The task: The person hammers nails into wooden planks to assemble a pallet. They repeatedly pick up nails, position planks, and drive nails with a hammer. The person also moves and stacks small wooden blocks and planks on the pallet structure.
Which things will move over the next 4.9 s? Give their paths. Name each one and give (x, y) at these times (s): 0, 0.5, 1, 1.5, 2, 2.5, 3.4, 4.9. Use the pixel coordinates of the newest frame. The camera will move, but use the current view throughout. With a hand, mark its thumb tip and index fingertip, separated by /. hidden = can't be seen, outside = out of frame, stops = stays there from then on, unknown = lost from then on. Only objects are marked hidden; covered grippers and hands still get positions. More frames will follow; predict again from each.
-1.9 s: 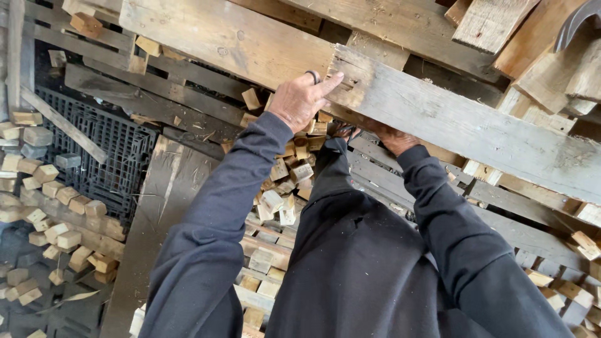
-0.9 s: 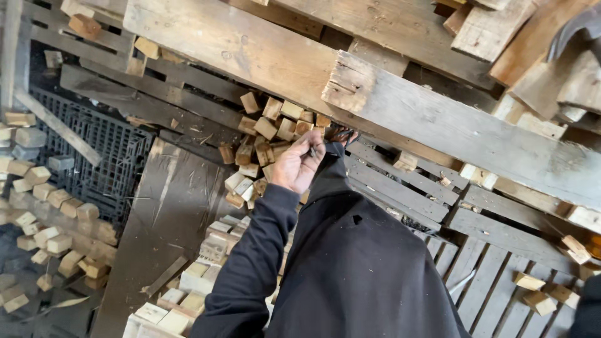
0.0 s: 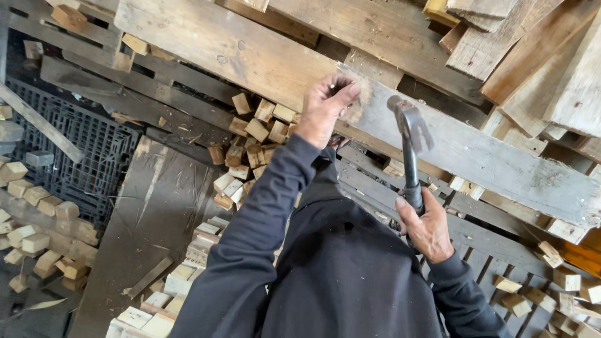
claw hammer with black handle: (410, 158) (410, 155) (450, 144) (549, 215) (565, 211) (492, 160) (441, 124) (419, 162)
small dark nail: (332, 86) (357, 98) (358, 98) hidden hidden hidden hidden hidden
left hand: (355, 88)/(357, 89) (371, 101)/(368, 94) (369, 107)/(369, 95) (342, 53)/(338, 51) (342, 51)/(338, 50) (340, 52)/(338, 52) (329, 49)/(325, 54) (345, 85)/(346, 77)
right hand: (398, 201)/(403, 200) (408, 198)/(406, 205) (441, 190)/(435, 187) (507, 213)/(489, 189) (581, 228)/(513, 186) outside/(592, 209) (425, 169)/(424, 168) (413, 200)/(411, 201)

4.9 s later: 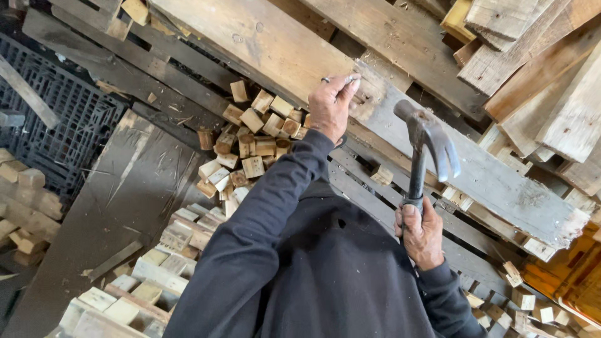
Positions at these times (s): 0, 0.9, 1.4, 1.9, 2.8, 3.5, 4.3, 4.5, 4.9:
claw hammer with black handle: (419, 167) (433, 171) (524, 191) (564, 235) (541, 174) (387, 160) (495, 150) (578, 119) outside
bunch of grey-beige saw-marked planks: (507, 19) (507, 19) (507, 19) (507, 19) (507, 19) (507, 19) (507, 19) outside outside
small dark nail: (354, 79) (364, 107) hidden hidden hidden hidden hidden hidden hidden
left hand: (355, 85)/(357, 77) (361, 112)/(367, 105) (350, 119)/(342, 47) (350, 126)/(360, 70) (353, 123)/(363, 69) (336, 125)/(337, 77) (445, 3)/outside outside outside
right hand: (406, 204)/(402, 205) (418, 217)/(409, 213) (459, 219)/(448, 211) (596, 246)/(555, 215) (515, 197)/(501, 191) (391, 193)/(384, 198) (462, 193)/(478, 185) (539, 166)/(561, 158) (479, 121)/(490, 114)

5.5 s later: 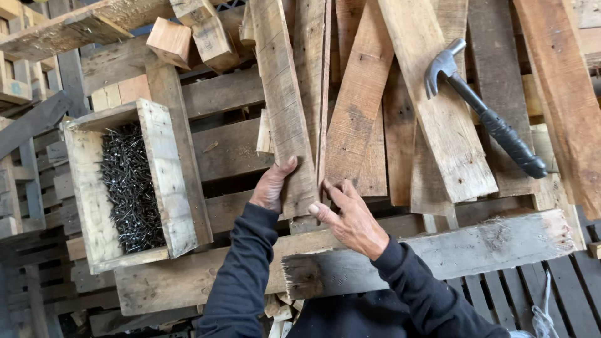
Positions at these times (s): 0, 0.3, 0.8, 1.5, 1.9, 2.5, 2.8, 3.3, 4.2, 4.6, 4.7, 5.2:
bunch of grey-beige saw-marked planks: (286, 99) (275, 103) (251, 58) (272, 76) (273, 75) (281, 103) (280, 121) (279, 115) (284, 100) (278, 110) (279, 111) (275, 115)
pale cream plank: (432, 94) (432, 94) (427, 71) (467, 108) (452, 106) (428, 112) (471, 128) (535, 110) stops
reddish plank with split end and dark smudge: (359, 99) (359, 99) (359, 99) (359, 99) (359, 99) (359, 99) (359, 99) (359, 99) (389, 104) (412, 106) (419, 110) (451, 132)
left hand: (292, 159)/(301, 155) (292, 180)/(288, 164) (275, 102)/(242, 76) (282, 93)/(259, 79) (280, 85)/(250, 76) (262, 87)/(285, 89) (260, 98)/(285, 97) (261, 112)/(280, 107) (301, 155)/(289, 134) (297, 153)/(277, 133) (297, 147)/(271, 129) (282, 141)/(255, 129)
right hand: (320, 207)/(328, 184) (433, 173)/(435, 160) (429, 177)/(473, 141) (487, 186)/(458, 160) (494, 172)/(436, 161) (459, 161)/(411, 150) (481, 171)/(466, 141) (400, 173)/(414, 159) (401, 195)/(392, 190) (440, 188)/(429, 187) (452, 186)/(444, 185) (495, 209)/(483, 201)

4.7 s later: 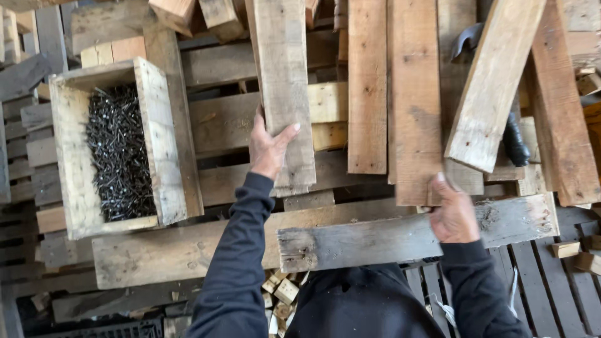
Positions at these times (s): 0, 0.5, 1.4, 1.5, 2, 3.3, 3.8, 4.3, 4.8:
bunch of grey-beige saw-marked planks: (284, 84) (278, 91) (295, 102) (316, 102) (372, 89) (295, 72) stops
reddish plank with split end and dark smudge: (417, 99) (446, 120) (486, 109) (490, 110) (488, 108) (408, 101) (402, 113) (362, 98) (384, 83)
grey-brown plank: (454, 89) (454, 89) (454, 89) (454, 89) (454, 89) (454, 89) (465, 109) (433, 115) (429, 95)
left hand: (298, 124)/(270, 107) (282, 118)/(254, 106) (275, 132)/(294, 136) (293, 129)/(313, 135) (357, 129)/(344, 114) (356, 150)/(335, 148) (397, 177)/(372, 170) (328, 152)/(326, 141) (362, 146)/(359, 132)
right hand: (442, 175)/(434, 174) (481, 196)/(470, 188) (495, 190)/(489, 184) (491, 190)/(485, 184) (484, 197)/(470, 189) (468, 199)/(481, 188) (455, 169)/(475, 163) (425, 163)/(415, 166) (418, 152)/(407, 152)

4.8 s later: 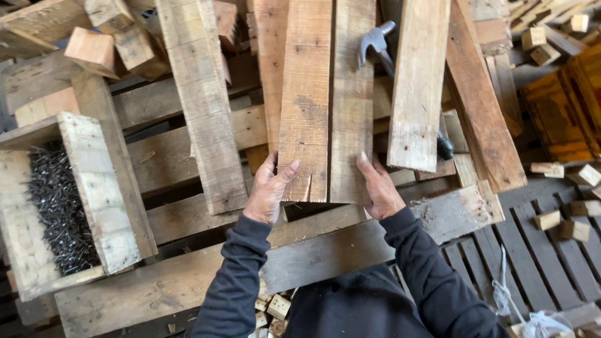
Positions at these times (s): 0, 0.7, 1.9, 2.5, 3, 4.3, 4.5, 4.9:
pale cream plank: (419, 80) (419, 80) (419, 80) (419, 80) (419, 80) (456, 61) (425, 47) (365, 46)
reddish plank with split end and dark smudge: (306, 99) (333, 94) (437, 104) (435, 93) (381, 105) (345, 172) stops
grey-brown plank: (352, 103) (330, 156) (405, 112) (411, 108) (357, 125) (337, 196) stops
light orange plank: (269, 80) (269, 80) (279, 86) hidden hidden (293, 61) stops
tan plank with dark nail stains: hidden hidden (324, 79) (282, 89) (274, 78) (258, 89) stops
long red-brown plank: (484, 99) (484, 99) (484, 99) (484, 99) (484, 99) (467, 90) (452, 78) (472, 55)
left hand: (295, 163)/(295, 148) (333, 167)/(319, 136) (335, 133)/(297, 129) (286, 119)/(263, 115) (306, 138)/(255, 106) (386, 115)/(379, 123) (341, 117)/(333, 129) (314, 117)/(295, 114)
right hand: (363, 156)/(359, 155) (372, 166)/(340, 163) (451, 193)/(397, 164) (442, 177)/(395, 167) (404, 189)/(382, 183) (464, 140)/(474, 133) (467, 140)/(480, 135) (463, 118)/(473, 105)

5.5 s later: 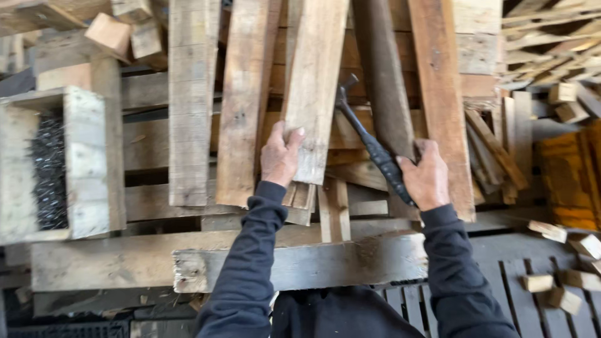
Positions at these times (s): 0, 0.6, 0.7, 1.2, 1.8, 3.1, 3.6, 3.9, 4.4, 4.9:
bunch of grey-beige saw-marked planks: (192, 99) (192, 99) (192, 99) (192, 99) (192, 99) (223, 88) (259, 126) (364, 113) (321, 50) (326, 56)
pale cream plank: (315, 84) (310, 86) (311, 84) (317, 78) (328, 92) (310, 105) (443, 151) (505, 183) (508, 187) (310, 157)
dark grey-brown plank: (387, 89) (438, 102) (437, 100) (419, 96) stops
left hand: (301, 129)/(284, 122) (300, 127)/(280, 120) (300, 128)/(281, 120) (302, 123)/(285, 113) (236, 133)/(165, 108) (246, 128)/(225, 115) (263, 137)/(273, 119) (373, 128)/(361, 109) (285, 71)/(295, 32) (281, 134)/(256, 70)
right hand: (401, 158)/(418, 144) (461, 133)/(476, 117) (456, 135)/(471, 121) (436, 141)/(465, 116) (343, 184)/(346, 162) (350, 182)/(354, 169) (431, 232)/(442, 216) (475, 290)/(479, 273) (477, 296)/(482, 281) (375, 259)/(379, 245)

